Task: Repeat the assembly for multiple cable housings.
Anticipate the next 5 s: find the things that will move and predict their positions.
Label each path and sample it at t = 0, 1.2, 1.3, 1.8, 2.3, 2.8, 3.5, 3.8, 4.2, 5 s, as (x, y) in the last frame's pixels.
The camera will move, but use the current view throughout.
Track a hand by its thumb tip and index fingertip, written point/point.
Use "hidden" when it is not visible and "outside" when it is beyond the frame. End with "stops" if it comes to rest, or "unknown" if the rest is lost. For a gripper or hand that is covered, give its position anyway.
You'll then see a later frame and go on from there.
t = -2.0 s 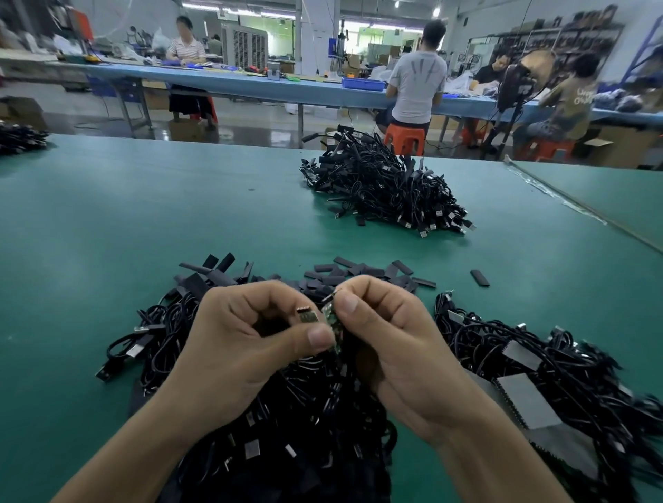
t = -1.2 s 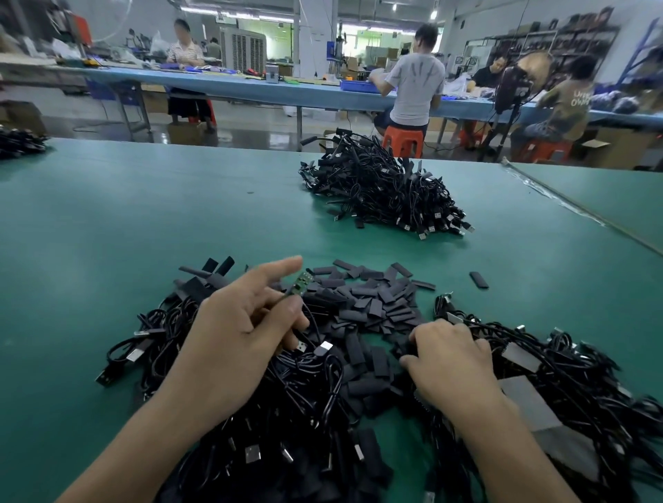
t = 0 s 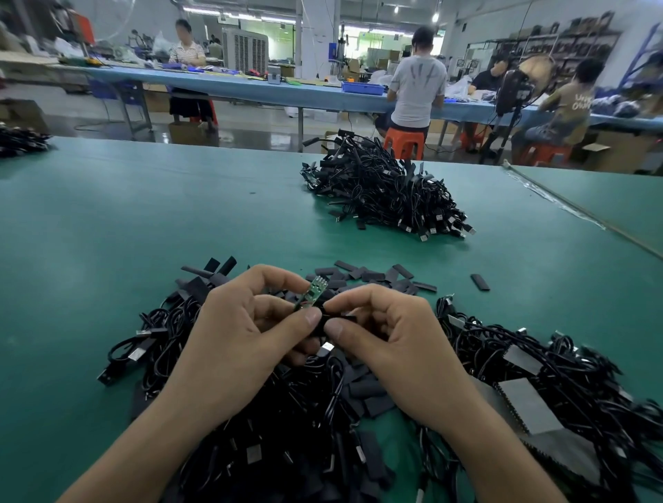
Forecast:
black USB cable with circuit board: (315, 290) (330, 306) (331, 310) (334, 325) (335, 328) (328, 324) (326, 329) (324, 331) (316, 317) (249, 301)
black USB cable with circuit board: (435, 446) (435, 446) (435, 446) (435, 446) (435, 446) (435, 446) (435, 446) (435, 446) (435, 446) (437, 415)
flat black housing sleeve: (337, 315) (370, 308) (370, 308) (372, 325) (365, 334) (361, 323) (355, 328) (353, 331) (337, 300) (248, 285)
left hand: (318, 317)/(313, 293) (317, 326)/(330, 300) (317, 326)/(332, 301) (318, 329)/(335, 309) (321, 329)/(337, 310) (335, 321)/(324, 312) (317, 328)/(332, 304) (318, 331)/(330, 304) (310, 318)/(315, 300) (252, 301)/(243, 304)
right hand: (324, 329)/(324, 315) (357, 323)/(355, 297) (355, 325)/(353, 297) (353, 348)/(349, 315) (351, 357)/(347, 323) (340, 339)/(339, 310) (339, 334)/(338, 310) (336, 340)/(335, 315) (339, 309)/(351, 279) (422, 351)/(439, 340)

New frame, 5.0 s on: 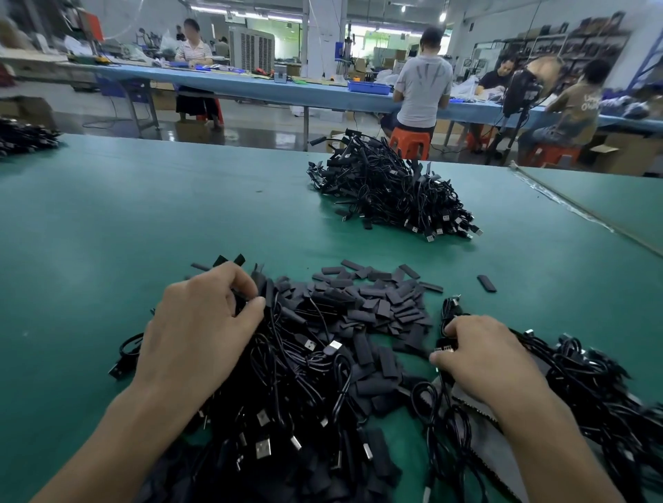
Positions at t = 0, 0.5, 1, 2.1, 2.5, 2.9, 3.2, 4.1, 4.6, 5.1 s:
black USB cable with circuit board: (443, 415) (406, 386) (343, 314) (252, 256) (232, 262) (199, 239) (286, 262) (328, 293) (330, 304) (322, 297)
black USB cable with circuit board: hidden hidden (361, 350) (441, 312) (476, 289) (486, 293) (418, 367) (383, 413) stops
flat black housing sleeve: hidden hidden hidden hidden hidden hidden hidden (363, 319) (358, 328) (385, 336)
left hand: (262, 299)/(253, 302) (350, 325)/(330, 309) (356, 339)/(342, 329) (259, 249)/(260, 259) (221, 243)/(220, 249) (184, 225)/(194, 224) (268, 277)/(286, 246) (326, 305)/(333, 289) (335, 320)/(332, 295) (314, 307)/(323, 293)
right hand: (429, 351)/(445, 341) (376, 329)/(400, 315) (353, 317)/(354, 321) (432, 278)/(430, 290) (487, 261)/(481, 272) (488, 264)/(490, 268) (415, 345)/(413, 335) (377, 312)/(371, 308) (329, 346)/(328, 321) (364, 331)/(375, 319)

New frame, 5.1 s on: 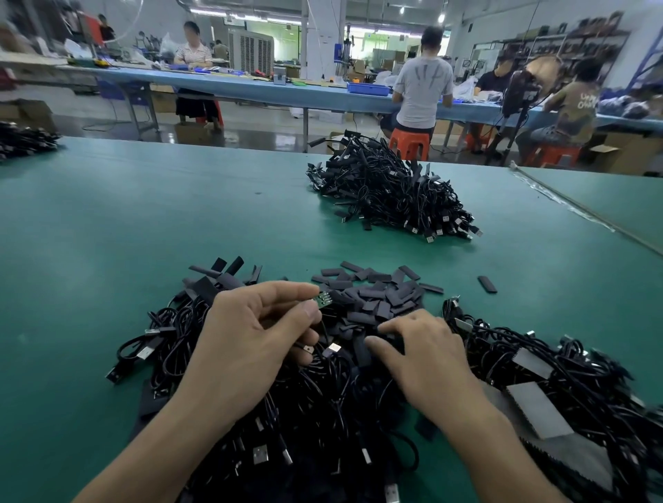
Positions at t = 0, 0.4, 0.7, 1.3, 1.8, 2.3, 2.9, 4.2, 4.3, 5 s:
black USB cable with circuit board: (321, 300) (323, 302) (321, 301) (324, 306) (335, 316) (340, 329) (332, 332) (312, 309) (309, 308) (268, 306)
black USB cable with circuit board: (385, 425) (385, 425) (385, 425) (385, 425) (385, 425) (385, 425) (385, 425) (385, 425) (385, 425) (392, 388)
flat black housing sleeve: hidden (367, 328) (345, 323) (369, 311) (369, 317) (368, 331) (361, 332) (332, 300) (330, 301) (274, 293)
left hand: (313, 310)/(322, 296) (312, 312)/(321, 296) (327, 317)/(325, 295) (326, 322)/(329, 298) (328, 322)/(339, 308) (341, 343)/(344, 323) (330, 329)/(330, 336) (310, 302)/(327, 313) (306, 302)/(318, 316) (268, 297)/(258, 305)
right hand: (364, 333)/(376, 321) (368, 330)/(365, 332) (355, 325)/(347, 317) (351, 326)/(353, 296) (356, 334)/(355, 311) (346, 349)/(344, 316) (342, 350)/(341, 316) (330, 316)/(344, 276) (332, 315)/(344, 277) (398, 364)/(412, 354)

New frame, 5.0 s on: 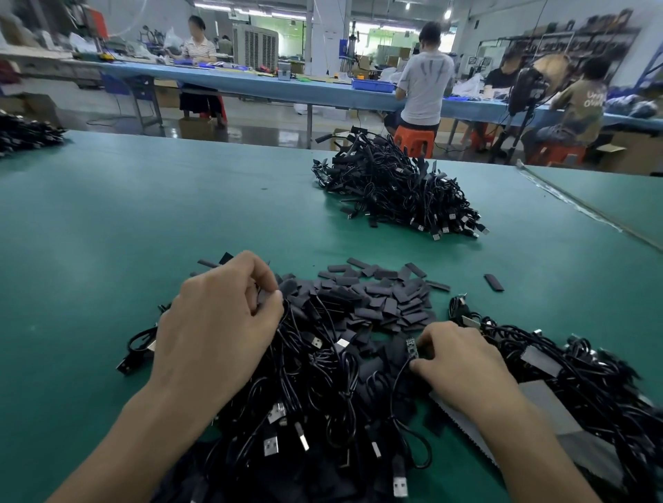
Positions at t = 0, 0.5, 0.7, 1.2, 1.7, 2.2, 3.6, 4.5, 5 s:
black USB cable with circuit board: (399, 384) (368, 307) (349, 309) (344, 296) (344, 290) (351, 309) (344, 323) (336, 327) (328, 315)
flat black housing sleeve: hidden hidden hidden (375, 359) (368, 313) (405, 299) (377, 325) (368, 329) (348, 299)
left hand: (277, 292)/(269, 299) (376, 327)/(363, 312) (351, 317)/(350, 322) (328, 294)/(352, 293) (342, 309)/(364, 297) (345, 326)/(366, 296) (350, 335)/(357, 307) (336, 340)/(338, 328) (326, 319)/(316, 309)
right hand: (405, 360)/(418, 350) (359, 338)/(351, 301) (357, 342)/(347, 296) (365, 357)/(372, 356) (348, 329)/(352, 304) (393, 314)/(393, 288) (365, 345)/(361, 313) (352, 339)/(354, 313) (355, 312)/(366, 282)

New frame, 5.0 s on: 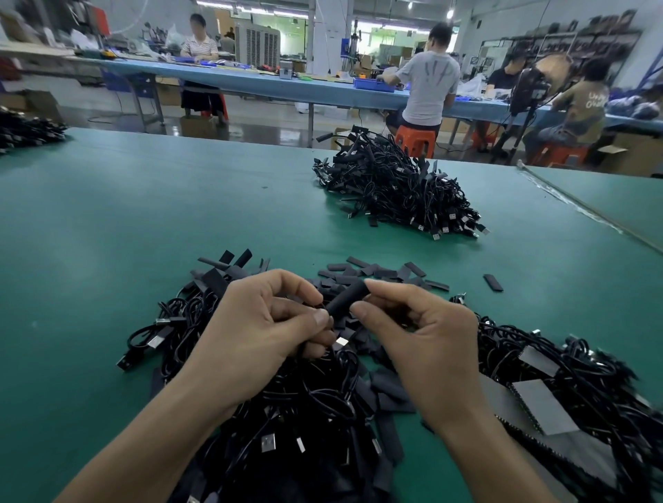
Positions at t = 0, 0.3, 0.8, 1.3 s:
black USB cable with circuit board: (326, 313) (325, 316) (330, 315) (265, 280)
flat black housing sleeve: (347, 298) (342, 302) (347, 301) (268, 260)
left hand: (325, 317)/(315, 307) (325, 322)/(319, 314) (327, 321)/(321, 316) (277, 278)/(265, 281)
right hand: (354, 310)/(364, 280) (340, 317)/(350, 287) (343, 311)/(351, 282) (359, 298)/(353, 283)

